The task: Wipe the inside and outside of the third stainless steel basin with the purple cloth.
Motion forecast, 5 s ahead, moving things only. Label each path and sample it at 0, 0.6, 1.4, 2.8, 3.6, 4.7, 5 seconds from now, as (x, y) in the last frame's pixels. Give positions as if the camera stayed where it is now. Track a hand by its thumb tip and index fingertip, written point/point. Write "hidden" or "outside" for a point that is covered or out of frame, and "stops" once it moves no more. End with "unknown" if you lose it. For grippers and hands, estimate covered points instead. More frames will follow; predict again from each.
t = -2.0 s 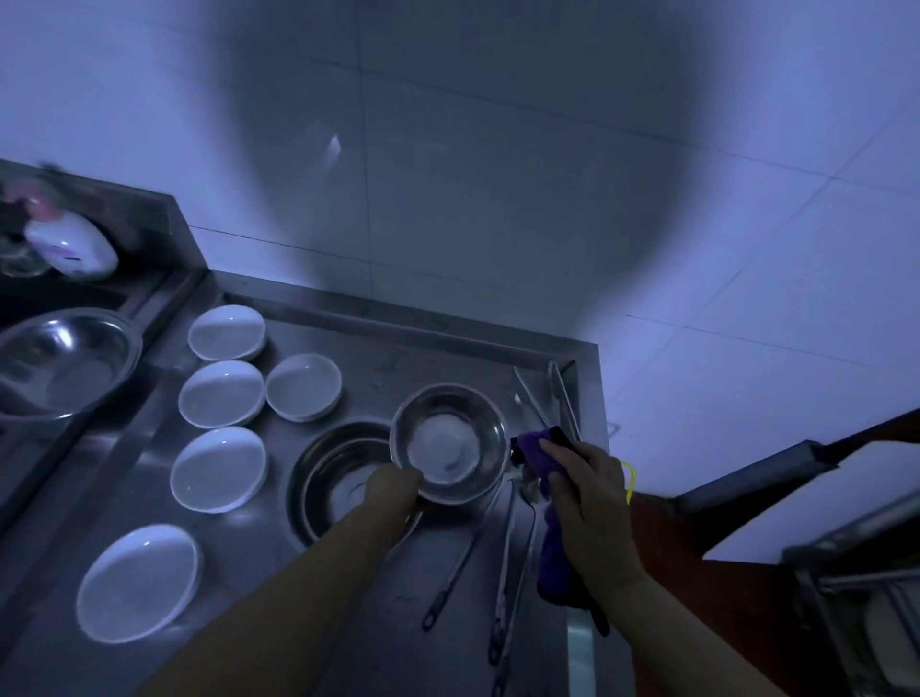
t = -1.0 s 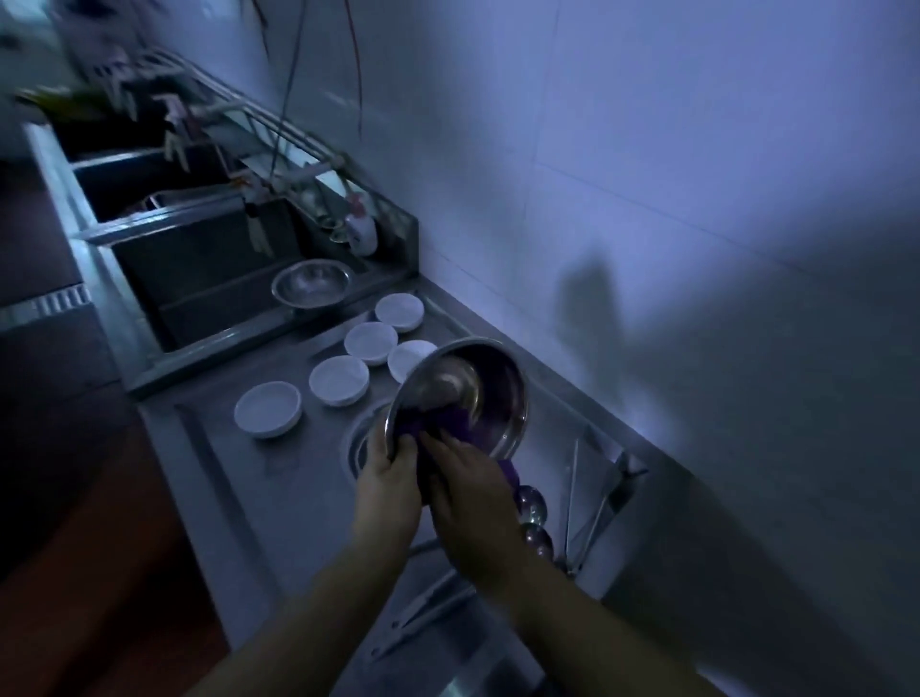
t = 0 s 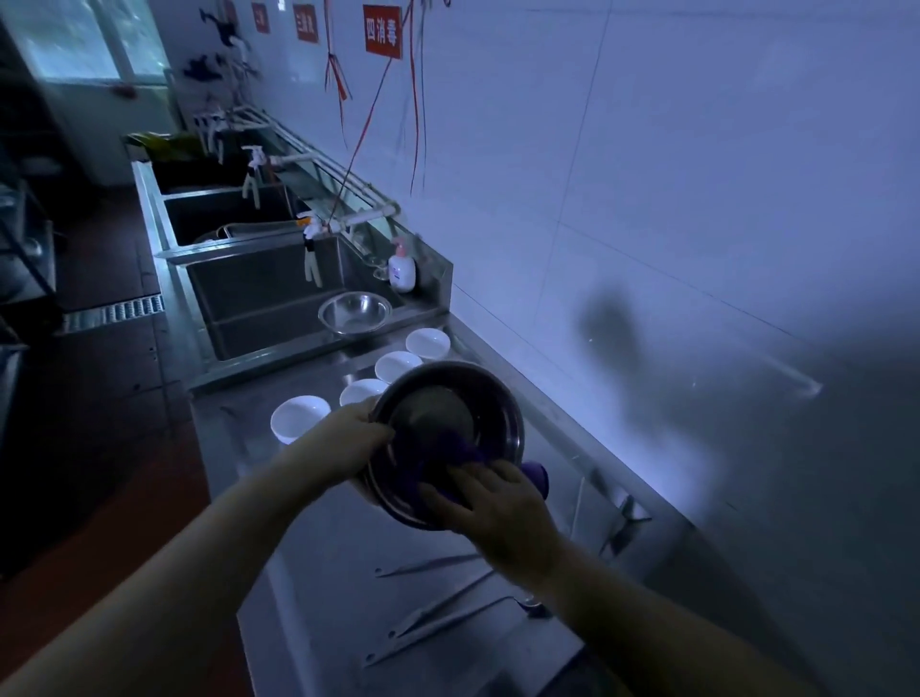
stainless steel basin: (444, 443) (425, 435) (226, 446) (296, 322) (341, 291) (277, 249) (271, 256)
purple cloth: (453, 466) (438, 451) (279, 461) (299, 332) (339, 315) (303, 279) (304, 265)
left hand: (395, 437)/(415, 425) (370, 453)/(396, 422) (183, 440)/(210, 425) (264, 313)/(291, 302) (316, 303)/(326, 286) (273, 251)/(286, 224) (272, 249)/(286, 228)
right hand: (459, 496)/(424, 481) (438, 482)/(415, 470) (270, 487)/(253, 480) (293, 354)/(279, 339) (319, 326)/(323, 314) (290, 295)/(292, 284) (291, 284)/(301, 262)

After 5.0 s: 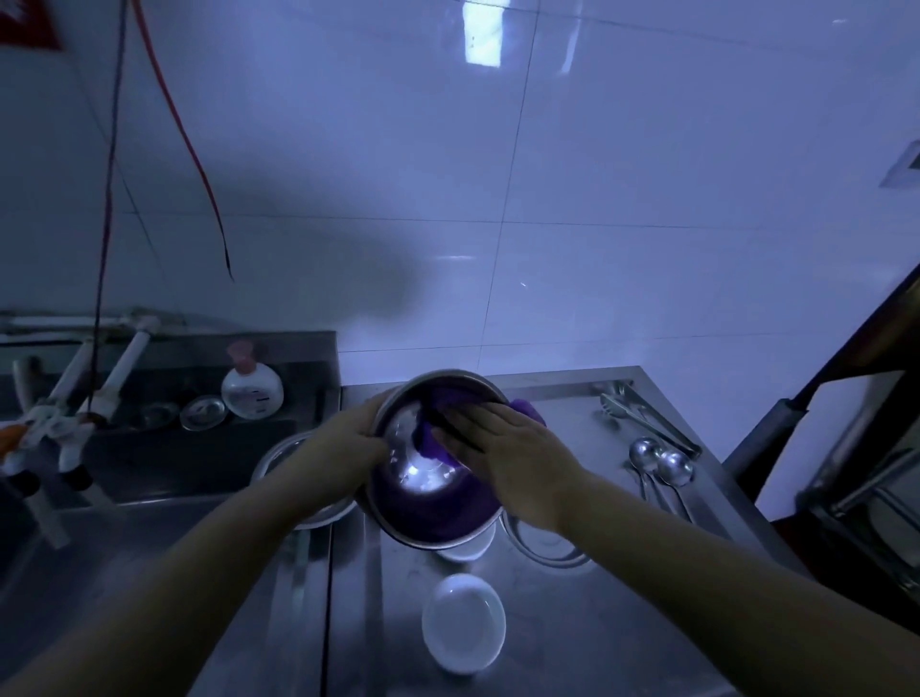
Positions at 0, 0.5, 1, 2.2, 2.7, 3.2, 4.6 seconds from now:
stainless steel basin: (438, 458) (477, 473) (520, 410) (566, 409) (560, 376) (543, 364) (547, 360)
purple cloth: (457, 428) (493, 481) (550, 452) (603, 328) (618, 351) (573, 390) (659, 425)
left hand: (381, 460)/(432, 401) (424, 460)/(464, 410) (518, 483)/(511, 413) (530, 353)/(545, 364) (504, 359)/(534, 356) (493, 367)/(541, 364) (477, 351)/(503, 349)
right hand: (477, 463)/(439, 431) (522, 517)/(485, 499) (561, 468)/(542, 461) (599, 358)/(578, 337) (634, 321)/(634, 267) (552, 441)/(545, 418) (666, 391)/(664, 388)

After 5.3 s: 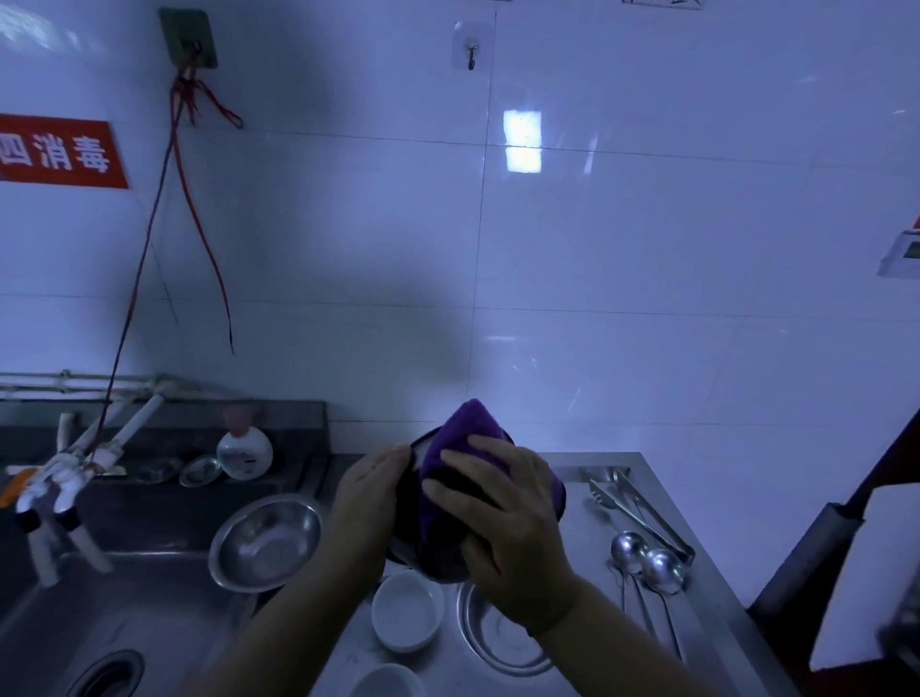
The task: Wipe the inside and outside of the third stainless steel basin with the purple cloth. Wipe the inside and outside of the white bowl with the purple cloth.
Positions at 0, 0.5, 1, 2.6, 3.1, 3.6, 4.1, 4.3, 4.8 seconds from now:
stainless steel basin: (443, 503) (446, 498) (406, 540) (270, 540) stops
purple cloth: (469, 453) (499, 447) (457, 526) (382, 596) (417, 596) (463, 633) (507, 641) (511, 599) (551, 453)
white ceramic bowl: (388, 683) (388, 683) (388, 683) (388, 683) (388, 683) outside (427, 638) (447, 591) (506, 471)
left hand: (406, 447)/(428, 465) (395, 468)/(421, 470) (354, 510)/(374, 513) (264, 601)/(260, 587) (280, 569)/(282, 557) outside (399, 657)/(390, 643) (435, 568)/(423, 566) (504, 464)/(495, 447)
right hand: (458, 504)/(432, 474) (506, 465)/(493, 430) (465, 555)/(448, 550) (397, 559)/(375, 530) (430, 552)/(414, 530) (472, 591)/(452, 561) (509, 600)/(490, 565) (515, 562)/(503, 536) (525, 499)/(521, 471)

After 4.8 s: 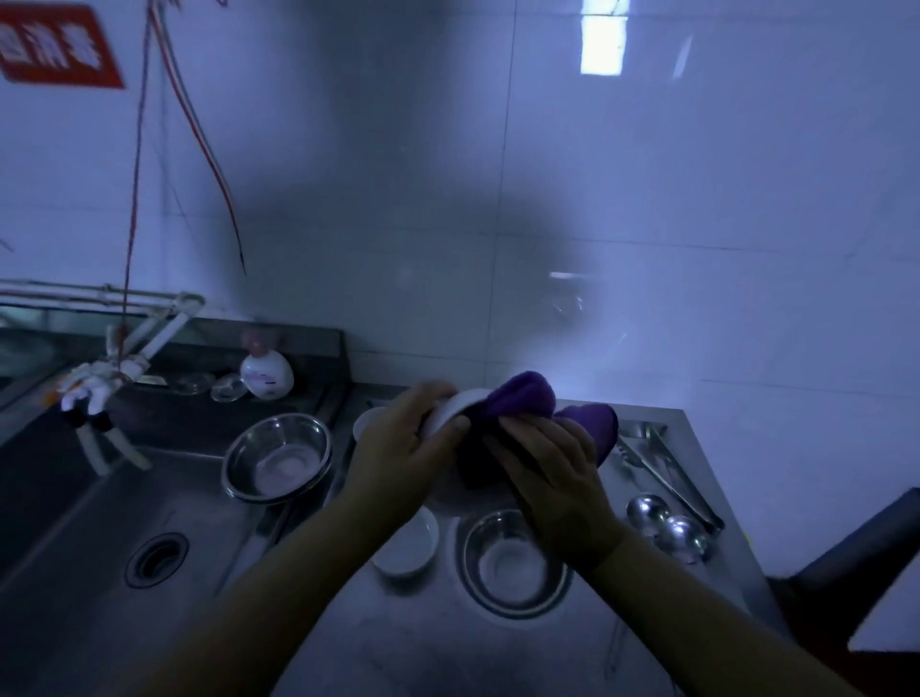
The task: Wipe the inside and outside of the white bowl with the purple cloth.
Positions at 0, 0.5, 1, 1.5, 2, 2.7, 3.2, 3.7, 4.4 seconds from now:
purple cloth: (535, 410) (468, 434) (435, 416) (398, 438) (374, 423) (380, 445) (371, 447) (382, 434) (422, 449)
white ceramic bowl: (463, 428) (460, 411) (433, 384) (382, 421) (374, 388) (373, 420) (379, 391) (393, 379) (368, 447)
left hand: (465, 419)/(464, 396) (434, 382)/(429, 378) (403, 388)/(405, 354) (359, 385)/(401, 370) (337, 364)/(364, 342) (340, 400)/(384, 365) (337, 374)/(356, 347) (356, 389)/(359, 340) (352, 407)/(395, 385)
right hand: (498, 458)/(493, 427) (421, 475)/(420, 440) (398, 439)/(398, 421) (394, 450)/(382, 446) (348, 451)/(347, 434) (364, 467)/(351, 453) (324, 461)/(334, 434) (335, 444)/(350, 416) (364, 444)/(352, 424)

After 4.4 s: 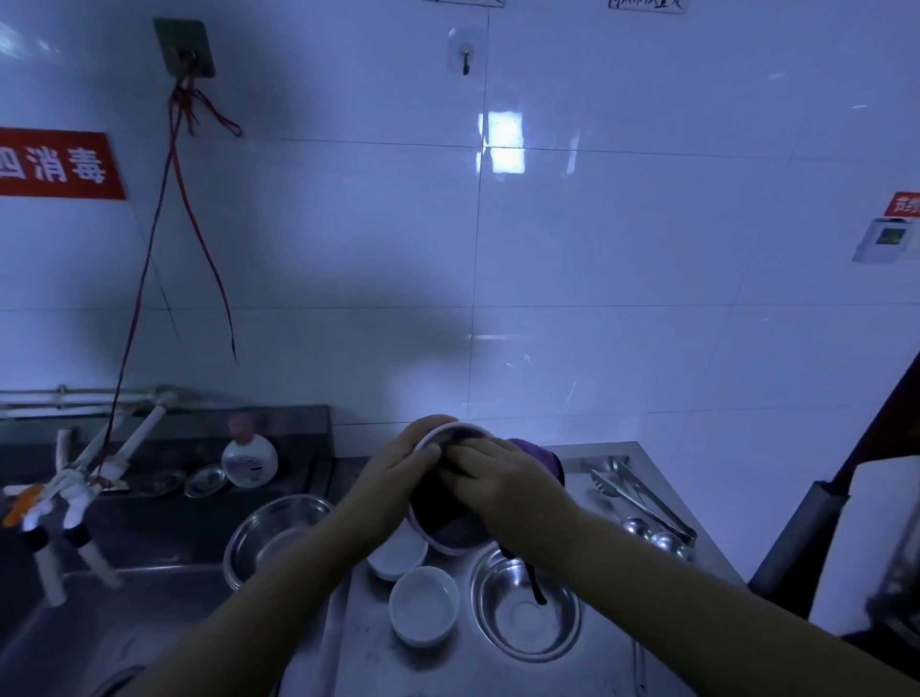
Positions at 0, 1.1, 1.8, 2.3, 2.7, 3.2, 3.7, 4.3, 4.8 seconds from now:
purple cloth: (496, 481) (507, 541) (479, 424) (505, 477) (488, 468) (500, 456) (477, 439) (507, 446) (444, 460)
white ceramic bowl: (456, 486) (444, 499) (456, 454) (464, 429) (436, 414) (445, 418) (438, 409) (458, 405) (398, 486)
left hand: (443, 453)/(474, 430) (423, 534)/(428, 521) (454, 464)/(474, 434) (433, 443)/(455, 428) (399, 416)/(421, 402) (422, 427)/(441, 414) (417, 409)/(438, 399) (420, 417)/(444, 404) (380, 469)/(401, 463)
right hand: (447, 485)/(432, 471) (483, 534)/(463, 488) (472, 451)/(455, 418) (526, 403)/(500, 405) (479, 450)/(470, 423) (502, 408)/(489, 383) (455, 469)/(458, 445) (520, 418)/(511, 402) (429, 423)/(407, 422)

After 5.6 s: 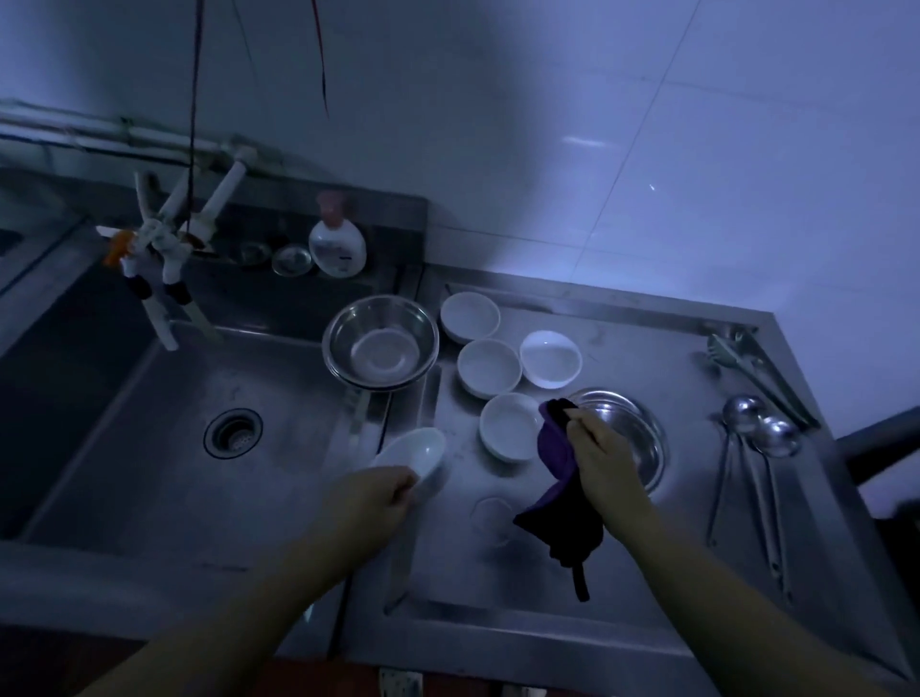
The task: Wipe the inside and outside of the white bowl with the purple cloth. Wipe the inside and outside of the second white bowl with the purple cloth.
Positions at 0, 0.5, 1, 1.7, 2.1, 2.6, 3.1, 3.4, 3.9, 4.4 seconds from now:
purple cloth: (562, 489) (578, 516) (585, 511) (645, 498) (640, 482) (662, 437) (731, 244) (731, 278) (711, 305) (698, 345)
white ceramic bowl: (410, 461) (432, 508) (451, 547) (488, 534) (488, 534) (488, 534) hidden hidden hidden hidden
white ceramic bowl: (512, 427) (512, 427) (512, 427) (514, 428) (558, 404) (612, 333) (670, 260) (685, 245) (687, 280) (676, 313)
right hand: (570, 421)/(552, 410) (593, 453)/(575, 447) (597, 447)/(581, 440) (657, 444)/(645, 437) (652, 425)/(637, 408) (695, 372)/(681, 346) (712, 280)/(724, 255) (664, 329)/(674, 263) (712, 318)/(709, 302) (688, 361)/(682, 354)

